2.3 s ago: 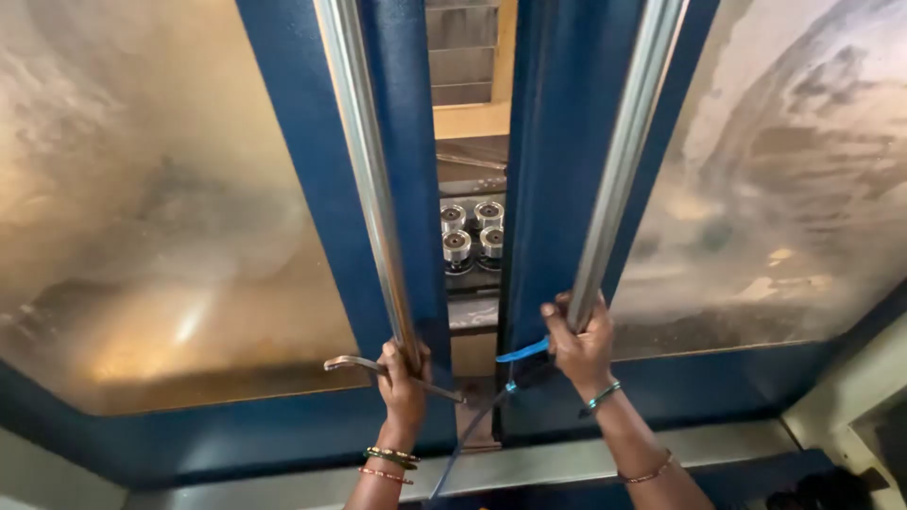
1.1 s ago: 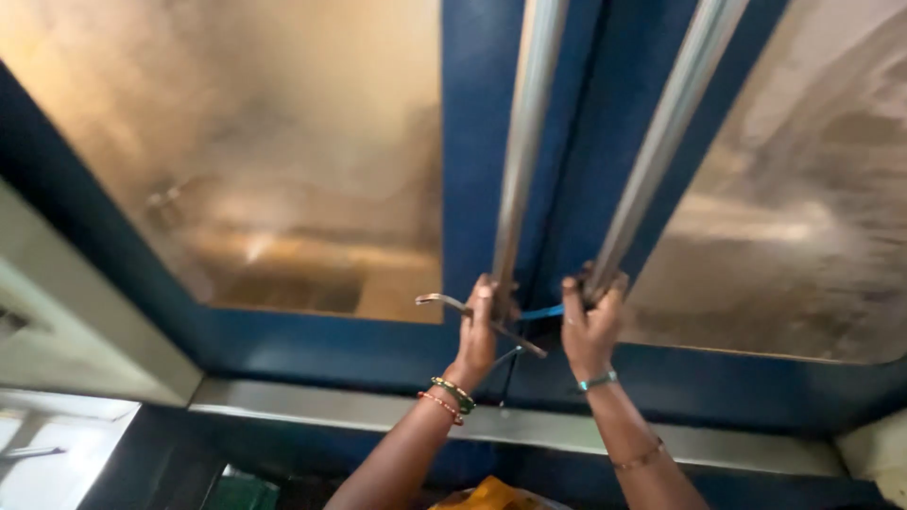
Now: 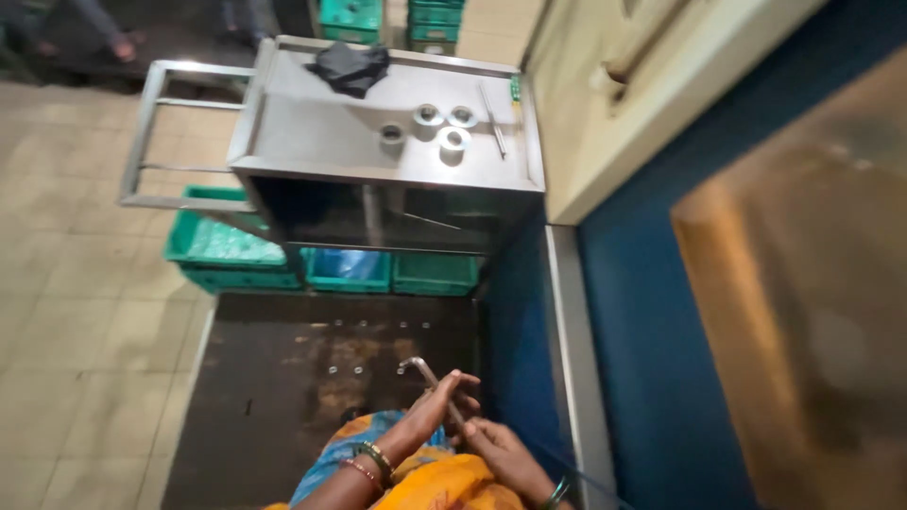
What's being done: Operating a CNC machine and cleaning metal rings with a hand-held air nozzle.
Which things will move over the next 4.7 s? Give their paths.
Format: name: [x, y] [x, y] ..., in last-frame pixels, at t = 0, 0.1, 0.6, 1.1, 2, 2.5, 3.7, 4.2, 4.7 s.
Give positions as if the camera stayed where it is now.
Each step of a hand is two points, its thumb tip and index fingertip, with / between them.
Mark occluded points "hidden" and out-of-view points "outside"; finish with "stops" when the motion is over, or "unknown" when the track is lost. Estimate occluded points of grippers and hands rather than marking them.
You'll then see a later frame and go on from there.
L-shaped hex key: [439, 390] [380, 365] [319, 194] [355, 59] [339, 94] stops
black air blow gun with blue trigger: hidden hidden hidden hidden hidden hidden outside outside [348, 447]
shiny metal ring: [391, 137] [391, 137] [391, 137] [391, 137] [391, 137] [399, 157] hidden [516, 266] [486, 387]
left hand: [454, 371]/[476, 384] [425, 350]/[445, 368] [321, 340]/[324, 336] [276, 253]/[278, 256] [322, 185]/[324, 190] [402, 154]/[403, 146] unknown
right hand: [471, 425]/[457, 435] [447, 398]/[440, 421] [411, 253]/[404, 272] [392, 135]/[392, 136] [347, 263]/[348, 259] [389, 414]/[392, 417] outside outside [330, 453]/[327, 456]

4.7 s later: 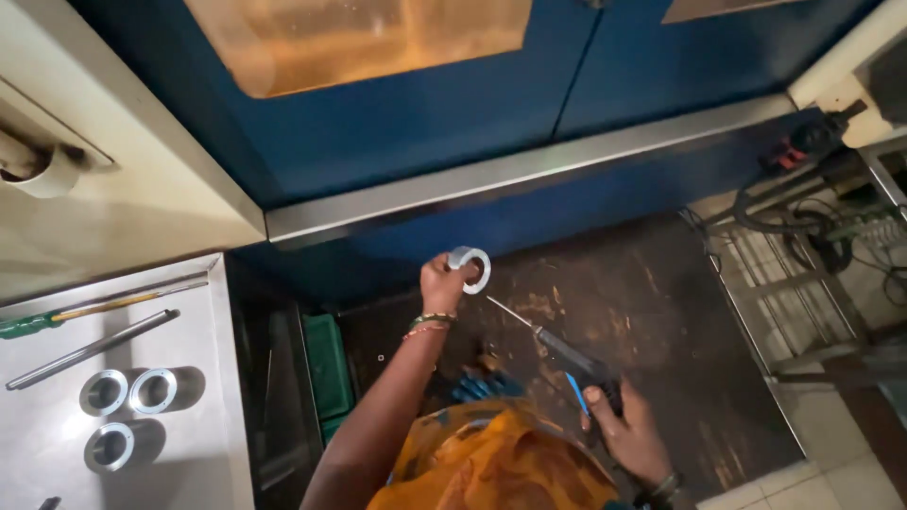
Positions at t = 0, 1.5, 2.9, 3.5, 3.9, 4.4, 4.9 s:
black air blow gun with blue trigger: [584, 371] [688, 346] [629, 334] [631, 336] [626, 365] [634, 356] [635, 354]
shiny metal ring: [469, 269] [561, 281] [502, 300] [509, 303] [488, 295] [506, 300] [511, 297]
left hand: [472, 265]/[467, 257] [545, 274]/[535, 268] [489, 291]/[482, 285] [499, 295]/[488, 288] [478, 287]/[464, 277] [499, 295]/[485, 288] [500, 291]/[488, 282]
right hand: [590, 387]/[586, 390] [691, 370]/[703, 403] [640, 361]/[636, 364] [641, 363]/[648, 390] [638, 396]/[630, 375] [646, 390]/[640, 354] [648, 388]/[639, 353]

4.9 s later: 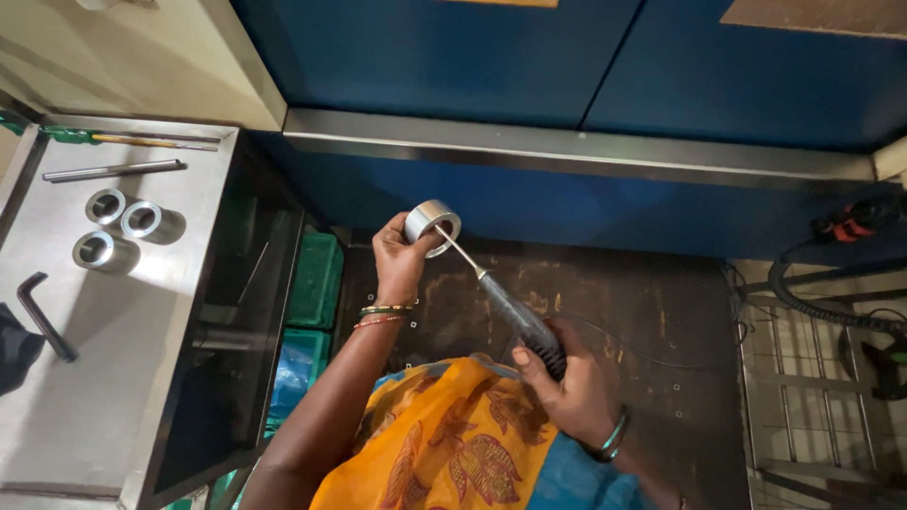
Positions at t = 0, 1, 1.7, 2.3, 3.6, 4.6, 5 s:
black air blow gun with blue trigger: [526, 322] [510, 324] [525, 322] [520, 321] [494, 310] [482, 315] [499, 312]
shiny metal ring: [432, 228] [423, 207] [422, 213] [432, 222] [402, 198] [382, 193] [395, 197]
left hand: [441, 231]/[433, 220] [424, 207]/[417, 195] [426, 213]/[418, 203] [434, 229]/[430, 216] [406, 198]/[400, 186] [384, 192]/[378, 181] [401, 202]/[391, 188]
right hand: [517, 352]/[536, 326] [503, 351]/[523, 327] [520, 357]/[542, 322] [510, 350]/[531, 321] [494, 342]/[502, 304] [477, 346]/[497, 309] [489, 351]/[509, 322]

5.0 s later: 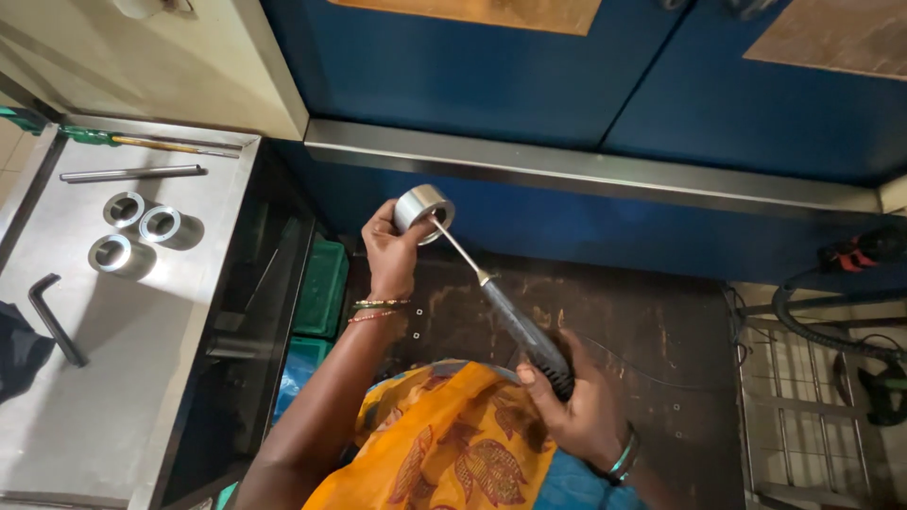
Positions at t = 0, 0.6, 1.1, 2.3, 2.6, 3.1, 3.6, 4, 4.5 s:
black air blow gun with blue trigger: [529, 333] [530, 329] [514, 341] [513, 340] [512, 341] [528, 342] [526, 344] [526, 344] [517, 343]
shiny metal ring: [424, 214] [418, 209] [418, 209] [413, 202] [416, 202] [418, 210] [412, 203] [408, 200] [415, 197]
left hand: [430, 219]/[421, 205] [417, 212]/[412, 195] [420, 210]/[414, 199] [411, 201]/[403, 187] [416, 203]/[408, 189] [427, 218]/[418, 200] [415, 203]/[405, 195] [410, 197]/[403, 185] [416, 198]/[407, 182]

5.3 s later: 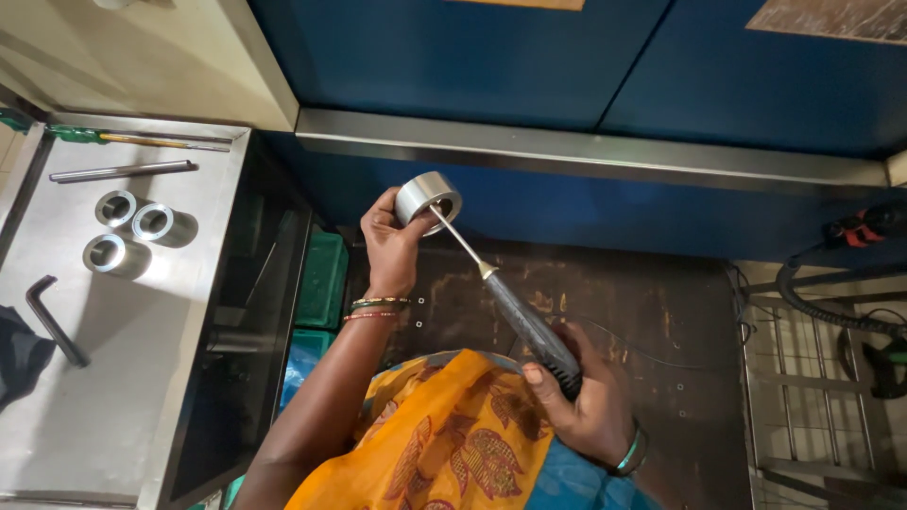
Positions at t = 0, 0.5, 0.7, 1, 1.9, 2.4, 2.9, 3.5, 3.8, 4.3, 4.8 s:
black air blow gun with blue trigger: [534, 329] [537, 327] [537, 322] [536, 323] [514, 332] [528, 324] [511, 324] [529, 321] [533, 318] [552, 315] [622, 353]
shiny metal ring: [428, 203] [414, 195] [409, 195] [412, 199] [407, 195] [400, 196] [396, 183] [404, 199] [392, 198] [403, 205] [412, 260]
left hand: [434, 214]/[426, 198] [423, 202]/[415, 188] [408, 199]/[398, 182] [410, 201]/[402, 183] [410, 194]/[399, 184] [413, 202]/[403, 186] [399, 185]/[386, 170] [414, 207]/[402, 195] [395, 200]/[384, 184] [410, 204]/[402, 193] [444, 217]/[452, 211]
right hand: [528, 366]/[550, 329] [530, 367]/[543, 339] [528, 359]/[544, 333] [528, 361]/[542, 341] [513, 371]/[528, 330] [529, 369]/[546, 322] [510, 361]/[521, 329] [527, 361]/[537, 327] [526, 357]/[544, 324] [558, 352]/[554, 355] [647, 378]/[625, 362]

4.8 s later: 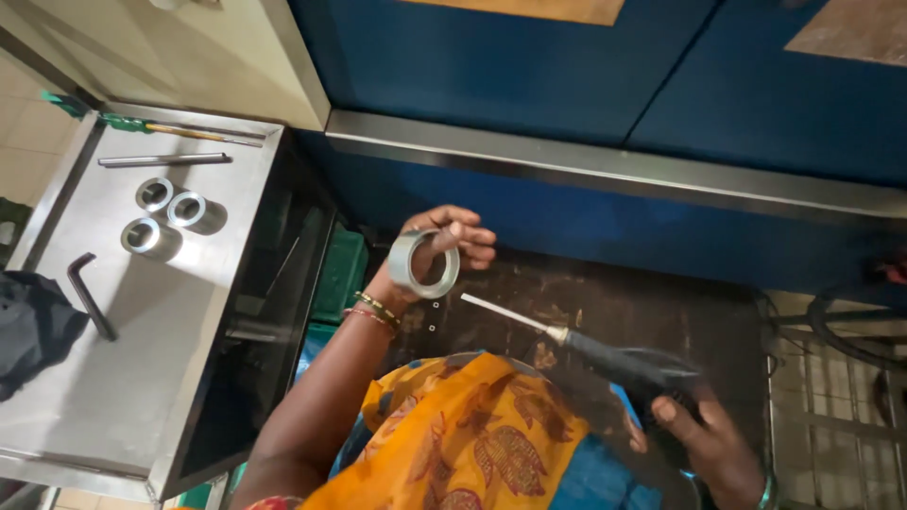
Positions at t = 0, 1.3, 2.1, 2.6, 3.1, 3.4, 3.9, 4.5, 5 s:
black air blow gun with blue trigger: [631, 374] [646, 367] [593, 295] [519, 240] [486, 226] [505, 247] [517, 260] [566, 286] [594, 298]
shiny metal ring: [424, 264] [461, 285] [373, 272] [139, 358] [134, 357] [131, 357] stops
shiny metal ring: [140, 235] [140, 235] [140, 235] [140, 235] [140, 235] [161, 236] [215, 216] [476, 204] [494, 198]
left hand: [460, 223]/[468, 218] [489, 257]/[481, 249] [372, 257]/[380, 244] [141, 354]/[142, 370] [136, 246]/[125, 255] [172, 243]/[151, 250] [228, 230]/[234, 231] [482, 219]/[480, 207] [498, 205]/[493, 195]
right hand: [655, 402]/[633, 383] [651, 392]/[639, 411] [610, 293]/[569, 311] [536, 239]/[494, 253] [498, 223]/[481, 243] [510, 244]/[496, 253] [515, 274]/[497, 281] [551, 304]/[555, 325] [581, 321]/[595, 354]

